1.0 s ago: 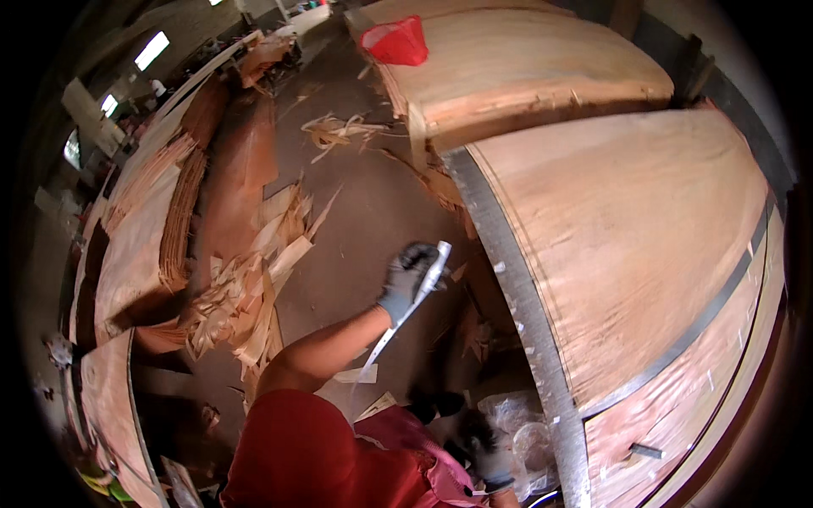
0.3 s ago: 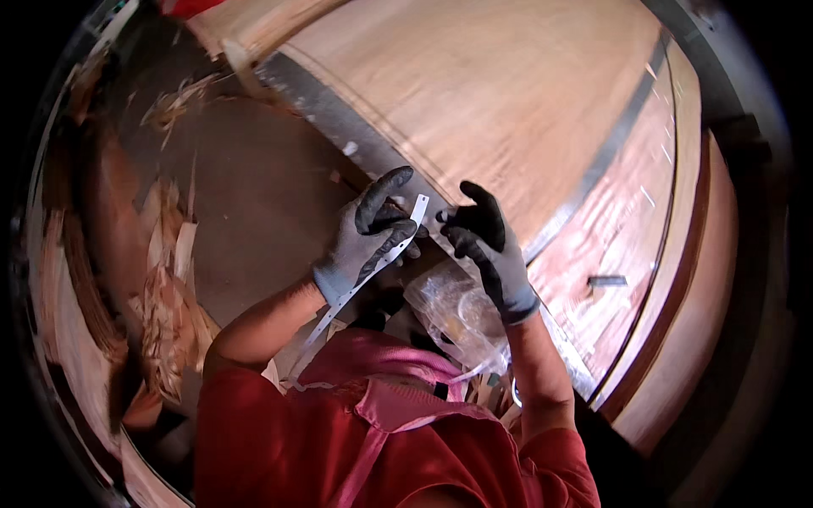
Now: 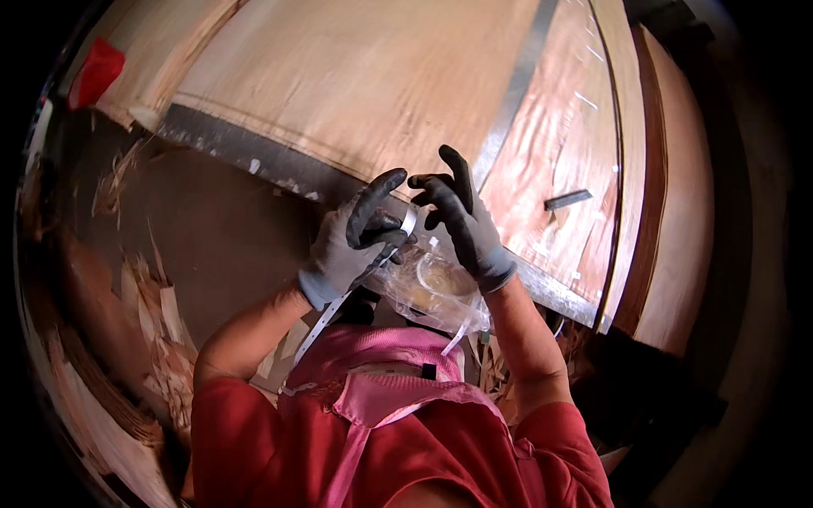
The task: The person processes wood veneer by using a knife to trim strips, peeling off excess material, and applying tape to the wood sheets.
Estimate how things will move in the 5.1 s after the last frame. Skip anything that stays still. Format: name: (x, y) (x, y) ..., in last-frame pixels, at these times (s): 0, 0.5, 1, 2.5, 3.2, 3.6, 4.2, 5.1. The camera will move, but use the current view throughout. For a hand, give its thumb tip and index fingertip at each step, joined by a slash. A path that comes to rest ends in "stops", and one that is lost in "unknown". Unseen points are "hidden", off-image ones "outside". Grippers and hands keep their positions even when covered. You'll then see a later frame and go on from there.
white perforated tape strip: (360, 278) (404, 300) (454, 275) (527, 336) (546, 99) (517, 138) (516, 141) (499, 124)
left hand: (398, 241)/(394, 177) (450, 277)/(463, 237) (519, 258)/(514, 265) (502, 342)/(511, 331) (582, 64)/(578, 70) (575, 110)/(570, 116) (562, 115)/(555, 120) (504, 40)/(506, 41)
right hand: (424, 197)/(436, 157) (493, 268)/(530, 221) (567, 255)/(597, 234) (549, 178)/(570, 166) (572, 136)/(576, 131) (574, 132)/(591, 115) (570, 133)/(573, 114) (519, 199)/(523, 173)

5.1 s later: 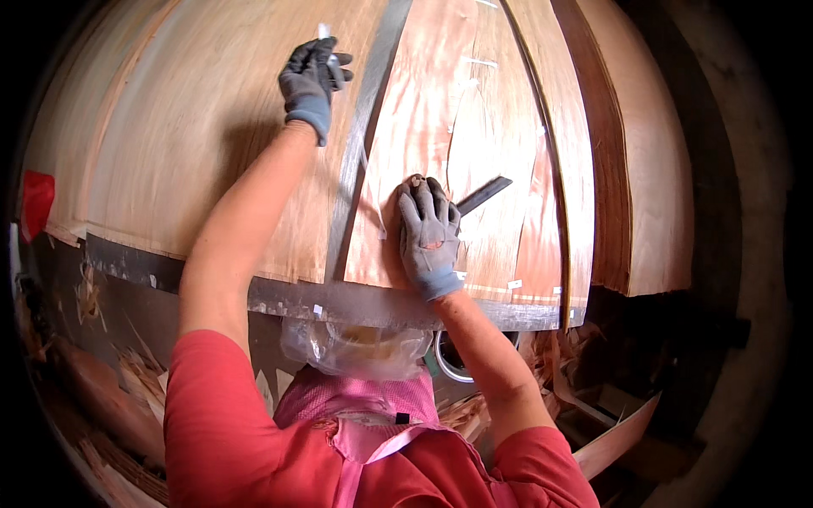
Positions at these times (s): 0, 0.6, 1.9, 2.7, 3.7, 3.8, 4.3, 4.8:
white perforated tape strip: (361, 142) (291, 55) (368, 150) (355, 165) (164, 186) (129, 246) (234, 340) (266, 344)
left hand: (328, 42)/(336, 40) (387, 77)/(393, 76) (423, 127)/(419, 136) (414, 132)/(400, 133) (153, 193)/(163, 158) (135, 270)/(137, 238) (222, 323)/(213, 291) (241, 317)/(231, 286)
right hand: (413, 222)/(406, 189) (443, 207)/(453, 174) (482, 168)/(475, 156) (444, 180)/(439, 153) (457, 219)/(468, 184) (468, 247)/(486, 212) (431, 270)/(427, 244) (416, 253)/(419, 222)

